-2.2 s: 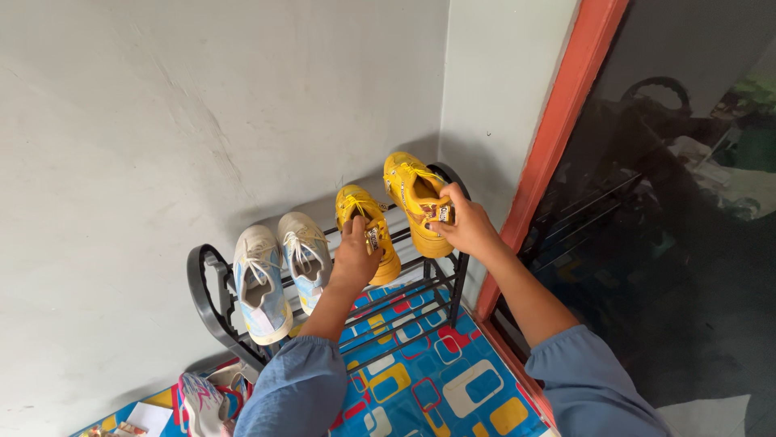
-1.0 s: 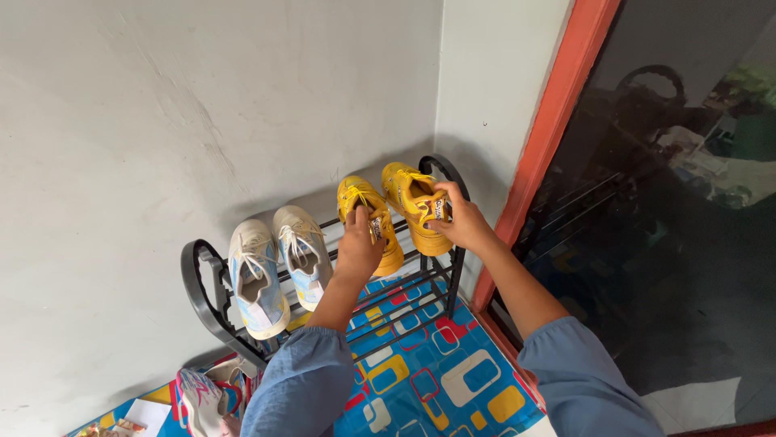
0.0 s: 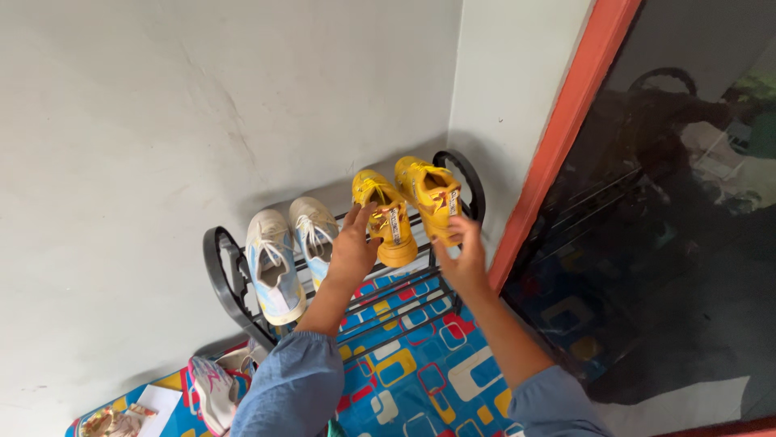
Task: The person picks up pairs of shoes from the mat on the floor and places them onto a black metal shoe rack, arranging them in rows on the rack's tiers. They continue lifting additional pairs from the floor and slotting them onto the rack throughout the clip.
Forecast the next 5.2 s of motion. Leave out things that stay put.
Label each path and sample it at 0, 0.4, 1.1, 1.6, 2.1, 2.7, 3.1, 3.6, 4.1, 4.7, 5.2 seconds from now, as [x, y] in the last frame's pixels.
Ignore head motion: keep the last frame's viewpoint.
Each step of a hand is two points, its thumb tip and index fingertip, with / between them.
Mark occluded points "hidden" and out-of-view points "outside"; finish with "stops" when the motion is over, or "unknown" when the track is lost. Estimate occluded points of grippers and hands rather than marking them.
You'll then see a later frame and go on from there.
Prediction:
white and light blue sneaker: [316, 240] [316, 240] [316, 240] [314, 252] [306, 253] [315, 249] [309, 249] [309, 249] [309, 249] [323, 246] [327, 242]
left hand: [379, 241]/[372, 201] [380, 241]/[375, 202] [336, 245]/[339, 211] [288, 322]/[284, 272] [283, 321]/[280, 294] [281, 320]/[279, 290] [264, 333]/[258, 293] [269, 341]/[271, 302] [268, 341]/[260, 299] [297, 311]/[292, 269] [305, 307]/[296, 269]
right hand: [432, 241]/[452, 217] [382, 266]/[414, 223] [389, 265]/[409, 242] [322, 305]/[352, 265] [315, 295]/[334, 267] [330, 283]/[346, 260] [307, 305]/[319, 285] [277, 313]/[287, 276] [291, 305]/[306, 270] [341, 278]/[346, 249] [358, 271]/[368, 243]

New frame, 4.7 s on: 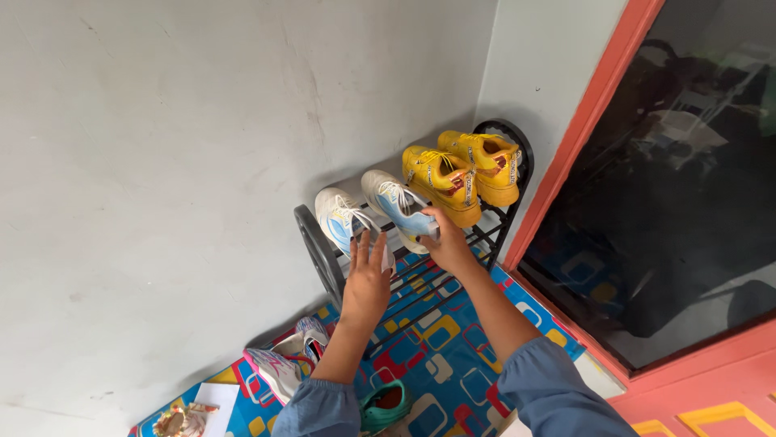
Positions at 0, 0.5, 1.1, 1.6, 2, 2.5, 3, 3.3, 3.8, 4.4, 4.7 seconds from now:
yellow sneaker: [485, 164] [485, 164] [485, 164] [485, 164] [485, 164] [477, 166] [476, 171] [477, 168] [482, 164] [505, 162] [505, 162]
yellow sneaker: [443, 185] [443, 185] [438, 188] [443, 187] [447, 183] [459, 181] stops
left hand: [388, 272]/[382, 232] [398, 266]/[390, 230] [430, 245]/[424, 208] [431, 240]/[426, 205] [433, 237]/[428, 203] [456, 224]/[452, 186] [470, 211]/[464, 177] [469, 211]/[463, 176] [474, 217]/[466, 180] [424, 406]/[408, 386] outside
right hand: [419, 239]/[422, 211] [437, 230]/[446, 202] [453, 202]/[461, 165] [460, 194]/[468, 167] [459, 192]/[466, 164] [504, 166]/[516, 136] [504, 175]/[510, 150] [507, 173]/[513, 148] [505, 175]/[514, 140] [458, 371]/[451, 361] [433, 399]/[427, 394]

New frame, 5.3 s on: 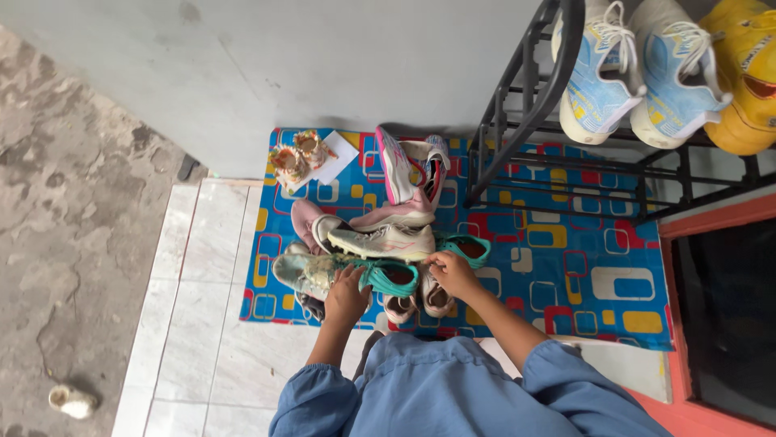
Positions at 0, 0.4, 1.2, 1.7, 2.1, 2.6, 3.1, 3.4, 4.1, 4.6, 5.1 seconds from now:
white shoe with pink and blue streaks: [434, 170] [434, 170] [434, 170] [432, 166] [438, 171] [428, 183] [493, 262] [505, 280] [500, 272] stops
white shoe with pink and blue streaks: [395, 168] [395, 168] [395, 168] [395, 168] [395, 168] [395, 168] [395, 168] [395, 168] [395, 168] [389, 170] [397, 148]
left hand: [369, 288]/[363, 265] [378, 260]/[375, 233] [383, 279]/[382, 258] [382, 282]/[382, 260] [379, 278]/[380, 259] [392, 214]/[385, 200] [412, 234]/[401, 220] [406, 241]/[395, 228] [378, 245]/[366, 232] [368, 254]/[357, 241] [395, 214]/[360, 191]
right hand: [431, 268]/[427, 262] [427, 241]/[424, 237] [434, 210]/[427, 200] [436, 223]/[427, 209] [447, 212]/[450, 198] [452, 259]/[454, 248] [489, 319]/[498, 311] [488, 315]/[501, 308] [424, 223]/[427, 209] [403, 207]/[410, 194] [422, 228]/[431, 218]

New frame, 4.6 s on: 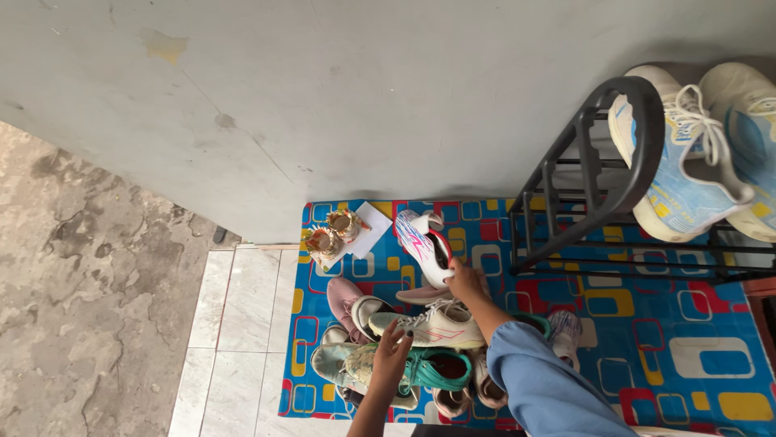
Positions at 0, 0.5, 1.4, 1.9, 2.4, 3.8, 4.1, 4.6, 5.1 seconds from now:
white shoe with pink and blue streaks: [426, 248] [438, 249] [541, 351] [631, 331] [646, 322] [480, 334] stops
black metal shoe rack: [661, 216] [661, 216] [661, 216] [661, 216] [661, 216] [661, 216] [661, 216] [672, 207] [682, 203]
left hand: [410, 336]/[396, 319] [436, 297]/[397, 272] [516, 360]/[492, 318] [585, 334]/[557, 292] [594, 323]/[555, 272] [477, 277]/[464, 252] [515, 241]/[495, 214] [516, 229]/[504, 215] [516, 239]/[507, 231]
right hand: [441, 275]/[447, 261] [467, 310]/[476, 299] [532, 403]/[543, 388] [595, 381]/[612, 373] [604, 368]/[622, 355] [539, 332]/[543, 309] [699, 292]/[711, 278] outside outside

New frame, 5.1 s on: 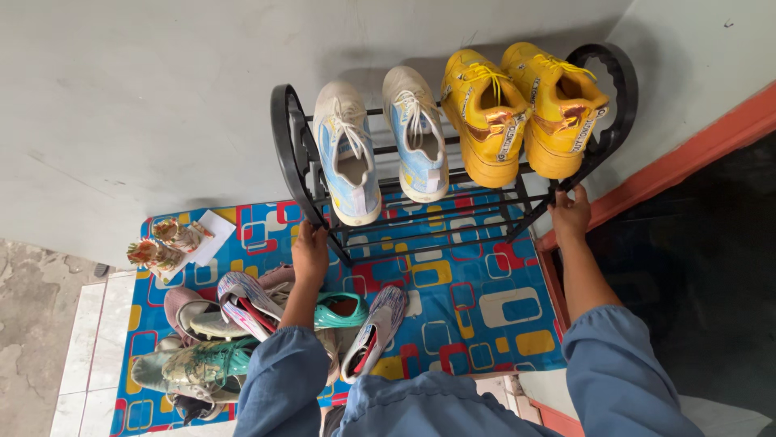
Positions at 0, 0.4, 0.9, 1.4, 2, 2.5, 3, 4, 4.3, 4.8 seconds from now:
white shoe with pink and blue streaks: [251, 305] [251, 305] [251, 305] [248, 320] [304, 327] [344, 262] [345, 227] [339, 216] [345, 214] [346, 212]
black metal shoe rack: [446, 182] [445, 188] [428, 190] stops
left hand: [322, 229]/[317, 223] [326, 235]/[315, 223] [259, 264]/[246, 249] [250, 302]/[240, 288] [304, 302]/[301, 271] [341, 257]/[329, 226] [338, 237]/[324, 208] [332, 244]/[329, 212] [333, 245]/[330, 213] [329, 262]/[326, 230]
right hand: [558, 191]/[563, 181] [552, 197]/[560, 188] [398, 277]/[397, 268] [303, 329]/[314, 307] [386, 371]/[398, 342] [396, 288]/[409, 270] [385, 243]/[400, 229] [356, 238]/[383, 203] [363, 236]/[382, 208] [369, 245]/[392, 218]

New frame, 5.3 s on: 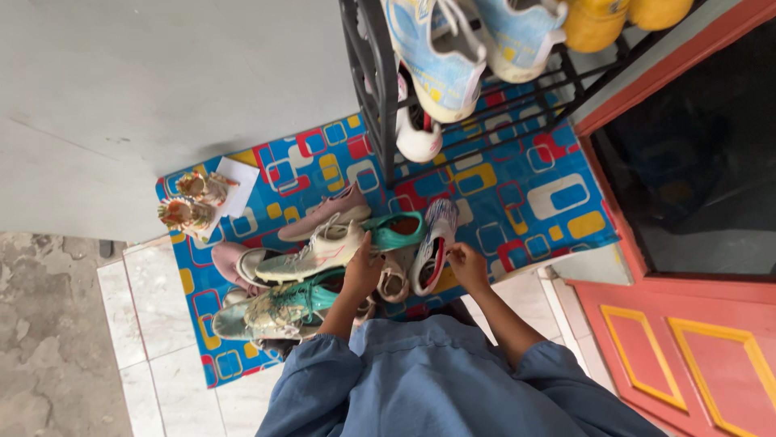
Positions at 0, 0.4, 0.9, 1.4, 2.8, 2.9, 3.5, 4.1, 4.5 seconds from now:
white shoe with pink and blue streaks: [434, 245] [434, 245] [436, 252] [453, 247] [502, 143] [503, 133] [473, 104] [486, 102] [489, 104]
left hand: [381, 258]/[367, 228] [376, 279]/[363, 250] [370, 289]/[362, 260] [423, 277]/[408, 243] [495, 182]/[461, 152] [487, 181]/[453, 149] [467, 186]/[437, 146] [439, 172]/[418, 134] [432, 156]/[421, 126]
right hand: [449, 253]/[449, 248] [431, 284]/[450, 278] [424, 280]/[427, 274] [461, 294]/[459, 284] [518, 191]/[516, 173] [514, 180]/[514, 163] [479, 116]/[486, 106] [477, 128]/[502, 91] [480, 132]/[493, 100]

